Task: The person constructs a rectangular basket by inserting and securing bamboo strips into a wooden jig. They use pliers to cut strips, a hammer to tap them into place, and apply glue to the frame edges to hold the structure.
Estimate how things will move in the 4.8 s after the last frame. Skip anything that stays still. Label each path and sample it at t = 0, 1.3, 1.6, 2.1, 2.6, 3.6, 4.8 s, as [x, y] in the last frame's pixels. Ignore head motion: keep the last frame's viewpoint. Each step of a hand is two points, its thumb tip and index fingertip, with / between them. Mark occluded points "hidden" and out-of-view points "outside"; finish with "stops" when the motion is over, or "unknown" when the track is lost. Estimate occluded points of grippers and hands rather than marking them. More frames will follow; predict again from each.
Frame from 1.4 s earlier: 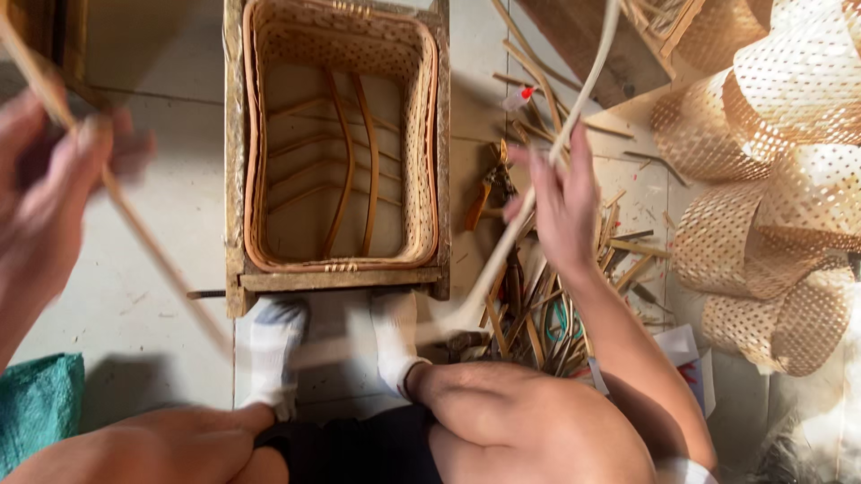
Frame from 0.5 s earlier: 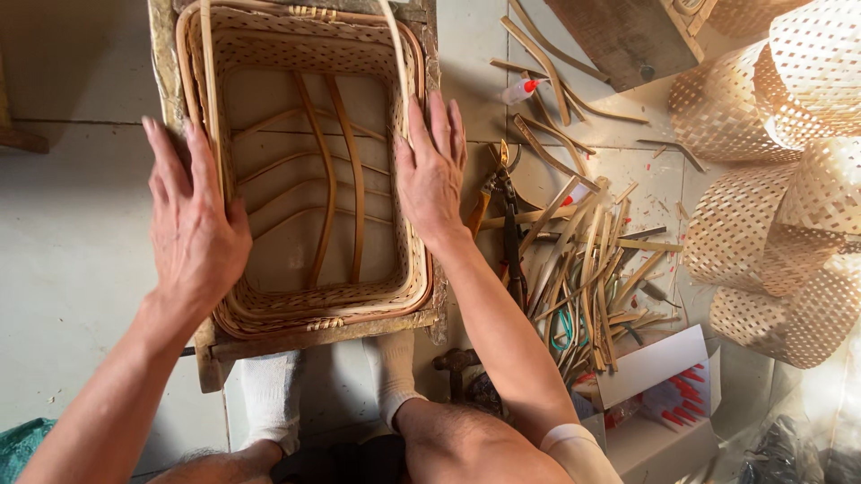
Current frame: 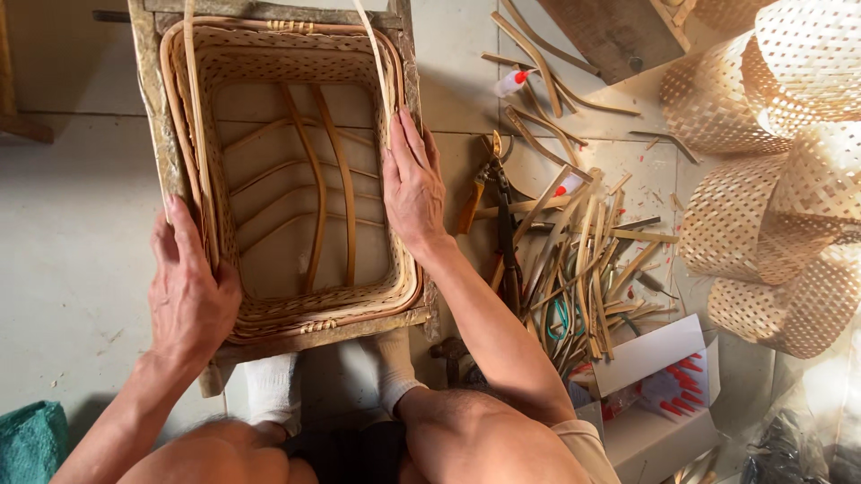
long pale bent bamboo strip: [320, 316] [393, 278] [320, 313] [315, 293] [317, 293] [317, 290] [351, 288]
left hand: [224, 260]/[172, 189] [379, 291]/[389, 277] outside [298, 44]/[284, 48] [306, 29]/[279, 36] [299, 32]/outside [176, 132]/[143, 50]
right hand: [390, 148]/[397, 108] [389, 151]/[394, 105] [405, 166]/[393, 118] [392, 143]/[431, 100] [384, 82]/[412, 69] [385, 111]/[420, 52] [261, 326]/[286, 317]

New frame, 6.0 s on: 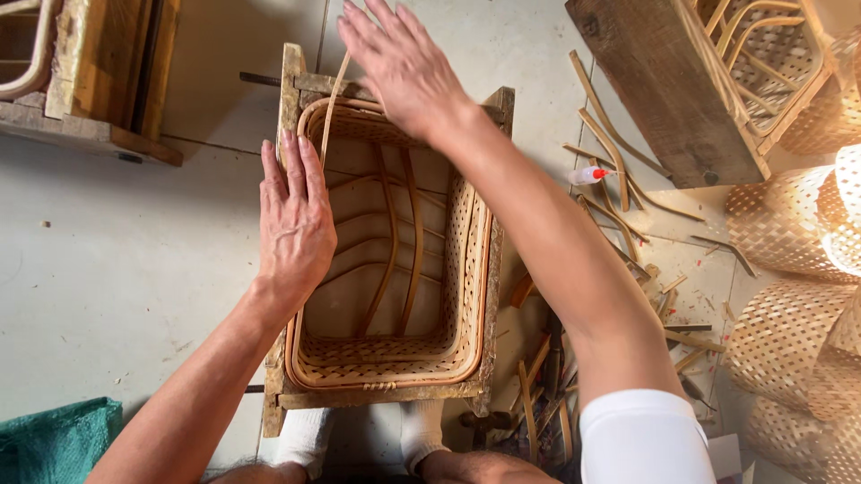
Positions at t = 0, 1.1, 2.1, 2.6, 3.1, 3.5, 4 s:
long pale bent bamboo strip: [379, 376] [385, 375] [415, 368] [375, 376] [382, 375] [386, 383] [391, 375]
left hand: [308, 205]/[301, 142] [324, 134]/[297, 108] [315, 130]/[289, 107] [315, 130]/[297, 103] [318, 140]/[291, 91] [335, 133]/[303, 83] [395, 118]/[404, 112]
right hand: [366, 81]/[348, 28] [342, 112]/[330, 89] [289, 354]/[305, 356] [338, 284]/[341, 275] [449, 142]/[453, 137] [449, 127]/[453, 127] [461, 151]/[469, 128]

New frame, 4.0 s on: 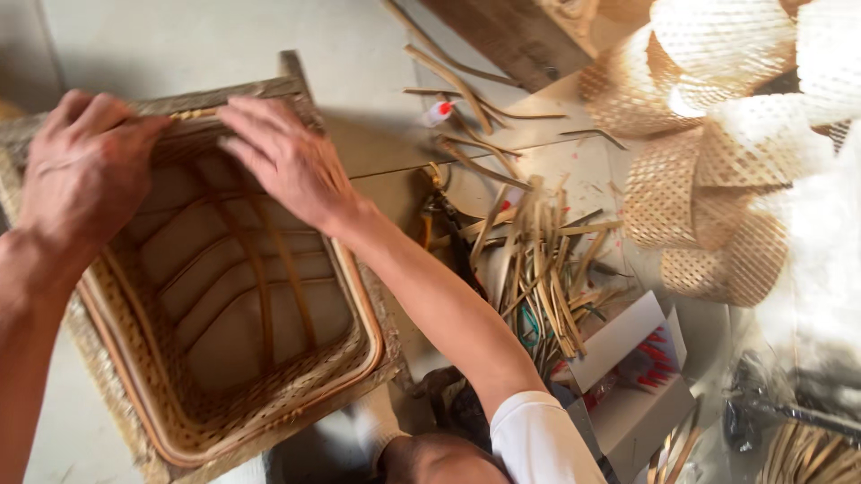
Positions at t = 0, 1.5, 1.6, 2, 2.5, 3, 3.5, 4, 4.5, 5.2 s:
pruning shears with yellow and black handles: [436, 202] [511, 157] [497, 162] [373, 185] [361, 230] [361, 230] [363, 189] [425, 152] [243, 230] [218, 209]
right hand: [235, 145]/[225, 116] [482, 175]/[478, 149] [462, 189]/[455, 155] [358, 199]/[386, 195] [275, 149]/[320, 82] [274, 129]/[303, 81] [374, 209]/[393, 159] [416, 173]/[401, 163] [241, 262]/[246, 246] [211, 234]/[217, 229]

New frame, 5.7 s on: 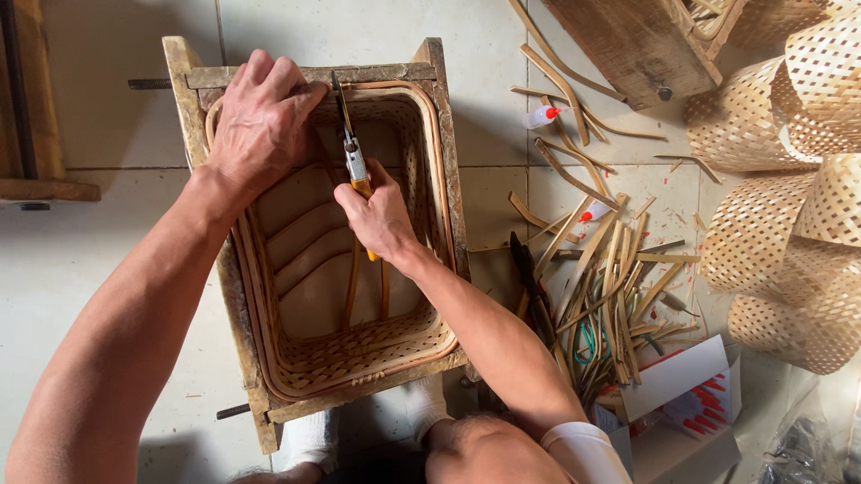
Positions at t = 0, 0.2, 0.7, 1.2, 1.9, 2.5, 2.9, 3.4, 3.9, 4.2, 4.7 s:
long pale bent bamboo strip: [363, 370] [361, 369] [357, 361] [359, 361] [362, 355] [362, 368] [361, 363] [362, 367] [359, 363] [366, 371] [382, 360]
pruning shears with yellow and black handles: [355, 164] [394, 160] [476, 154] stops
left hand: [305, 103]/[317, 91] [311, 97]/[321, 87] [333, 111]/[327, 99] [320, 117]/[312, 77] [322, 126]/[327, 113] [323, 131]/[319, 123] [332, 122]/[320, 123] [321, 135]/[306, 130] [314, 133]/[297, 129] [315, 138]/[298, 139] [315, 123]/[305, 120]
right hand: [340, 192]/[344, 186] [377, 181]/[380, 181] [464, 169]/[490, 161] [329, 82]/[320, 92] [344, 104]/[344, 104] [345, 107]/[339, 101] [402, 156]/[445, 109] [409, 188]/[438, 153] [442, 302]/[460, 318] [443, 324]/[452, 330] [366, 183]/[351, 181]

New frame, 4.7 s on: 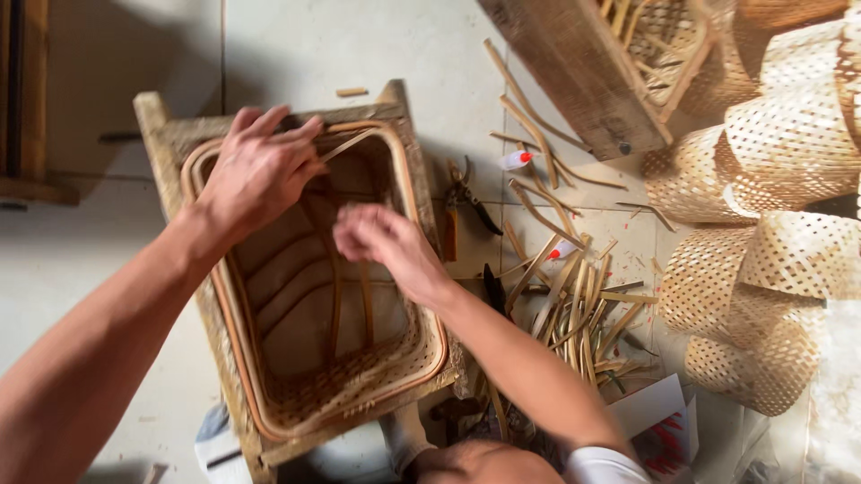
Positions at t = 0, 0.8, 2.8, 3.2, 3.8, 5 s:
long pale bent bamboo strip: [357, 401] [349, 395] hidden hidden [351, 392] [316, 408]
dark ball-peen hammer: [452, 417] [452, 417] [452, 417] [462, 432] [484, 338] [330, 356]
left hand: [315, 170]/[306, 166] [299, 162]/[286, 156] unknown
right hand: [358, 230]/[343, 225] [370, 116]/[348, 121] [478, 386]/[487, 382] [450, 444]/[461, 430] [480, 359]/[486, 337] [334, 377]/[341, 372]

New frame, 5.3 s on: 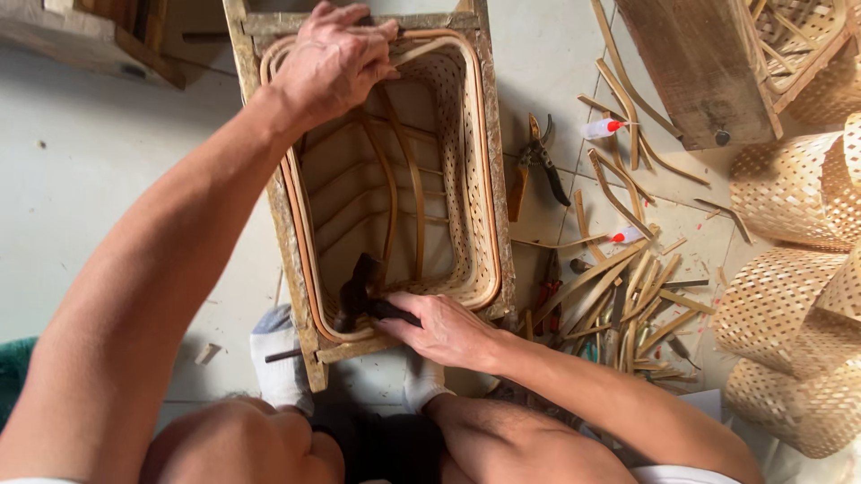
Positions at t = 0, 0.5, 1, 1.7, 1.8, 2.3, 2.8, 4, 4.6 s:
long pale bent bamboo strip: [457, 301] [397, 320] [400, 322] [412, 315] [419, 319] [410, 318] [413, 315] [474, 295] [392, 327]
dark ball-peen hammer: [381, 307] [458, 360] [533, 349] [571, 199] [562, 110] [526, 40] [538, 305] [553, 298] [553, 298]
left hand: [388, 73]/[373, 71] [384, 69]/[370, 74] [383, 73]/[368, 71] [397, 73]/[391, 66] [398, 74]/[392, 65] [396, 73]/[387, 64] [397, 78]/[387, 77] [404, 79]/[399, 68] [398, 69]/[394, 58]
right hand: [386, 326]/[385, 315] [462, 367]/[453, 326] [520, 355]/[519, 333] [553, 217]/[540, 216] [545, 137]/[532, 135] [526, 62]/[514, 67] [526, 318]/[540, 308] [298, 170]/[291, 140] [300, 164]/[287, 143]

